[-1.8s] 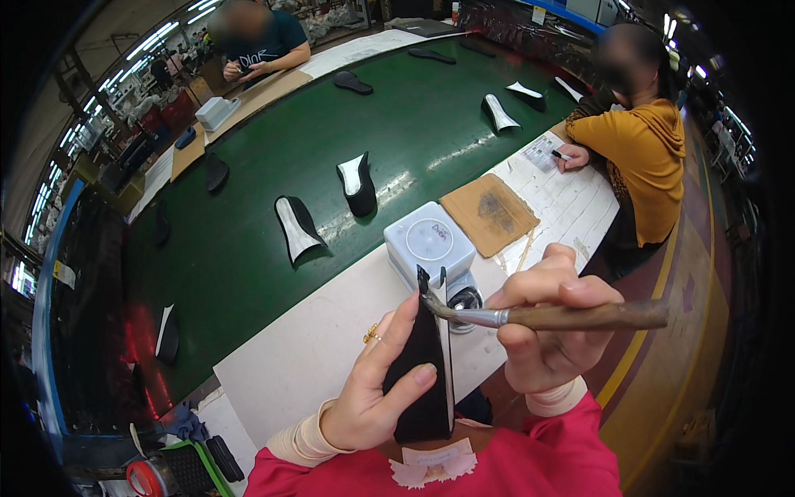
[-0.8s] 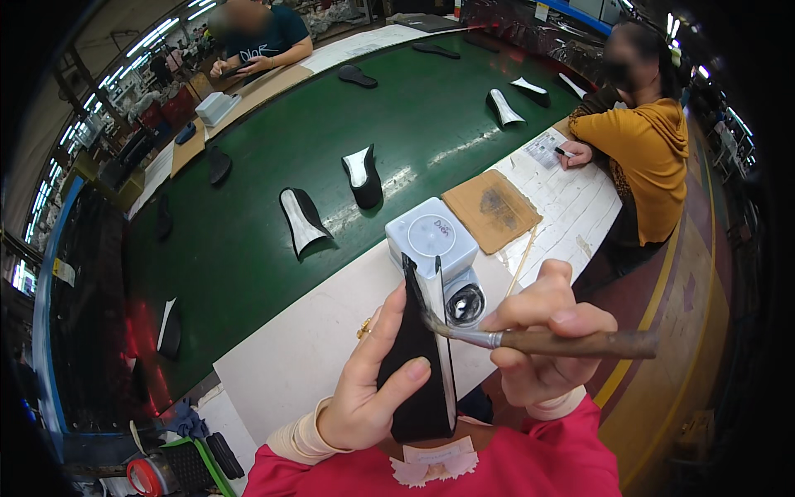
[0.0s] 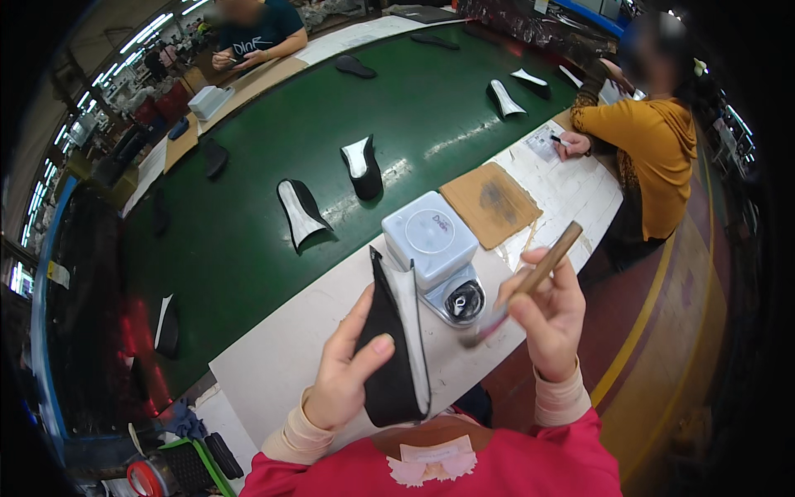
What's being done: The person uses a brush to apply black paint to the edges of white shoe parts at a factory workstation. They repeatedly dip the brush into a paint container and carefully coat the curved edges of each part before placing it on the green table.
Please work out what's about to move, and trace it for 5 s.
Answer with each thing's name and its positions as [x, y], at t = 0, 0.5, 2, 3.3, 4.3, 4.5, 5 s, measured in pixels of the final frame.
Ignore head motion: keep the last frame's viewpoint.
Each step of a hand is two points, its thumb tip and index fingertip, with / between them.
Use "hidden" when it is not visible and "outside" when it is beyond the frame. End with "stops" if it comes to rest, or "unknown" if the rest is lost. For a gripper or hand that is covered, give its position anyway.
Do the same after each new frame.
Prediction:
black and white wedge shoe heel: [396, 344] [369, 337] [412, 341] [393, 332] [381, 317] stops
wooden-handled paint brush: [524, 286] [489, 281] [532, 313] [524, 333] [520, 366] [520, 374] [514, 392]
left hand: [385, 341]/[375, 286] [350, 329]/[366, 311] [398, 356]/[397, 301] [381, 343]/[368, 283] [361, 321]/[346, 267] [360, 313]/[352, 265] [364, 305]/[371, 266]
right hand: [511, 302]/[525, 256] [479, 291]/[489, 270] [481, 337]/[545, 279] [476, 359]/[528, 298] [467, 388]/[518, 336] [470, 400]/[521, 353] [454, 413]/[504, 381]

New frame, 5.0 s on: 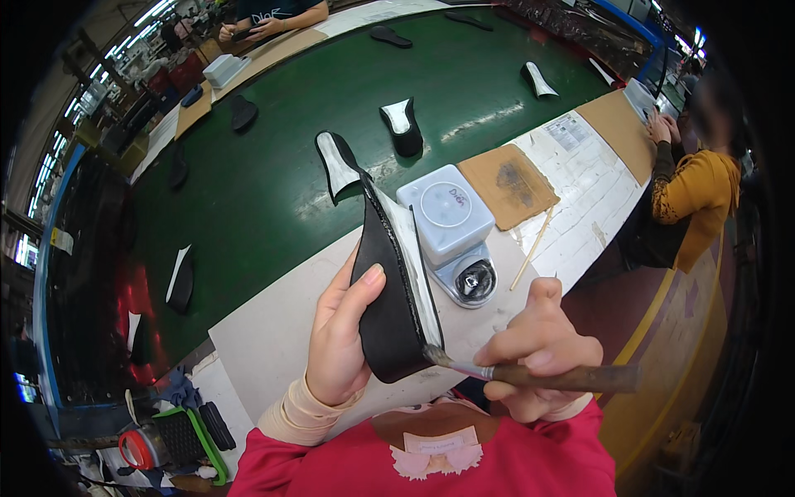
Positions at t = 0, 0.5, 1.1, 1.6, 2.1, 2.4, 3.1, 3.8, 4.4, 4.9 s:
black and white wedge shoe heel: [396, 291] [409, 308] [343, 317] [332, 293] [383, 290] [389, 295] [382, 297] [379, 302] [383, 318] [392, 323]
wooden-handled paint brush: [532, 376] [549, 294] [528, 253] [504, 258] [480, 264] [517, 271] [544, 303] [547, 325] [546, 343] [539, 336]
left hand: [375, 272]/[384, 232] [389, 295]/[413, 262] [296, 314]/[329, 289] [335, 325]/[298, 285] [407, 345]/[353, 291] [411, 345]/[363, 294] [404, 341]/[364, 286] [393, 343]/[359, 272] [400, 362]/[364, 273] [403, 360]/[383, 281]
right hand: [463, 396]/[524, 363] [496, 309]/[561, 264] [516, 257]/[529, 234] [494, 265]/[501, 246] [486, 261]/[493, 219] [513, 276]/[539, 225] [503, 331]/[564, 255] [476, 353]/[547, 292] [463, 374]/[530, 325] [453, 364]/[509, 327]

